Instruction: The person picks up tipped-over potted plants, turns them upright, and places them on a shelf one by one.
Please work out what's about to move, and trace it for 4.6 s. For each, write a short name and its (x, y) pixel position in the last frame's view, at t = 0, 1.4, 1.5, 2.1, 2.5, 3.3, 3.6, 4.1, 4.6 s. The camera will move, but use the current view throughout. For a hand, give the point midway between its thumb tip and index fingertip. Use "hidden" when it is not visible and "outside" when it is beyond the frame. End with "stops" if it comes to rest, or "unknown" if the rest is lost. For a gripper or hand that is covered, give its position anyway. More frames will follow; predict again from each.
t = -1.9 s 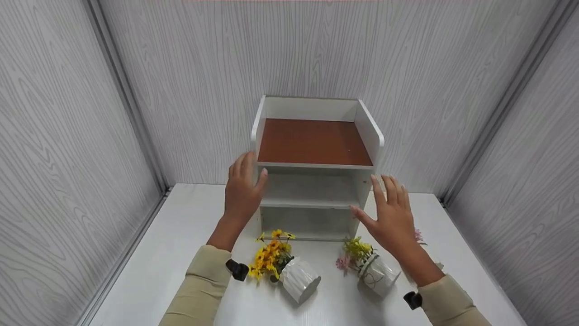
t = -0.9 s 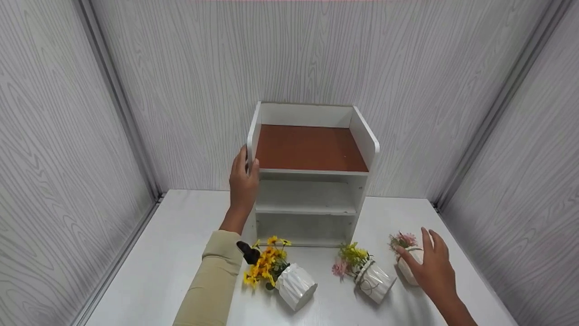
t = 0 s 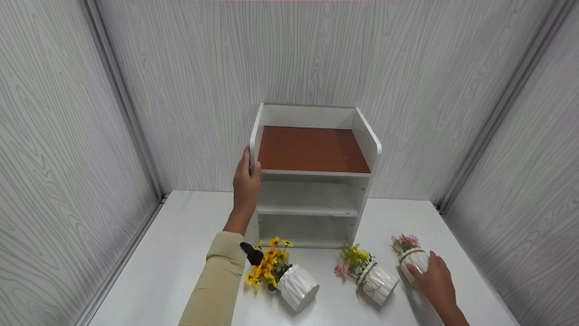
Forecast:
white pot with pink and white flowers: (414, 260) (425, 265) (426, 266) (433, 279) stops
right hand: (415, 254) (430, 267) (431, 269) (428, 287) (428, 285) (432, 279) (433, 274) stops

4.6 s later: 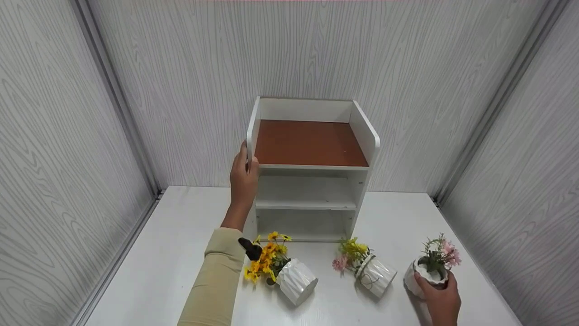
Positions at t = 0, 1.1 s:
white pot with pink and white flowers: (428, 273) (401, 227)
right hand: (428, 265) (402, 220)

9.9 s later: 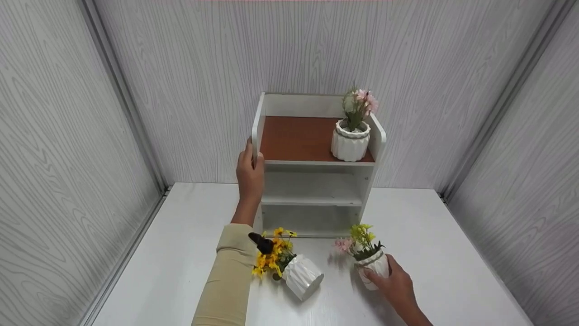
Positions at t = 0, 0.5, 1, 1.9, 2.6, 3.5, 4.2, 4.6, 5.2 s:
white pot with pink and yellow flowers: (372, 265) (377, 269) (378, 268) (374, 266) (373, 266) (372, 265) (368, 265) (367, 257) (355, 239)
right hand: (368, 257) (379, 261) (380, 260) (375, 259) (380, 251) (374, 252) (369, 251) (366, 244) (354, 226)

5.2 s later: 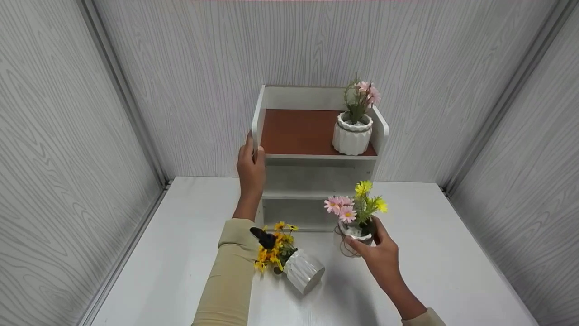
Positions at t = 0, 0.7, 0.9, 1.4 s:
white pot with pink and yellow flowers: (356, 234) (334, 197) (330, 184) (319, 157)
right hand: (355, 221) (334, 183) (329, 171) (317, 143)

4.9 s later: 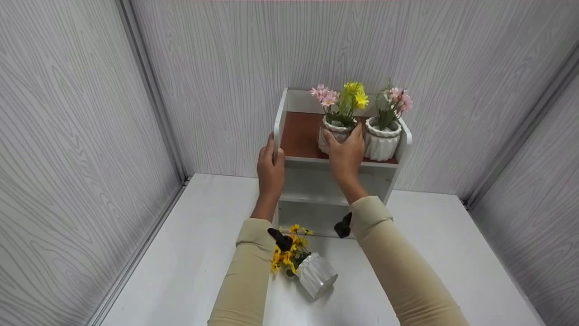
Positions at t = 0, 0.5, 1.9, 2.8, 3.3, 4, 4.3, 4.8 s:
white pot with yellow sunflowers: (311, 270) (311, 270) (311, 270) (310, 268) (312, 268) (318, 272) (322, 273) (327, 279)
right hand: (339, 122) (339, 149) (312, 255) (312, 264) (313, 265) (320, 269) (324, 272) (328, 277)

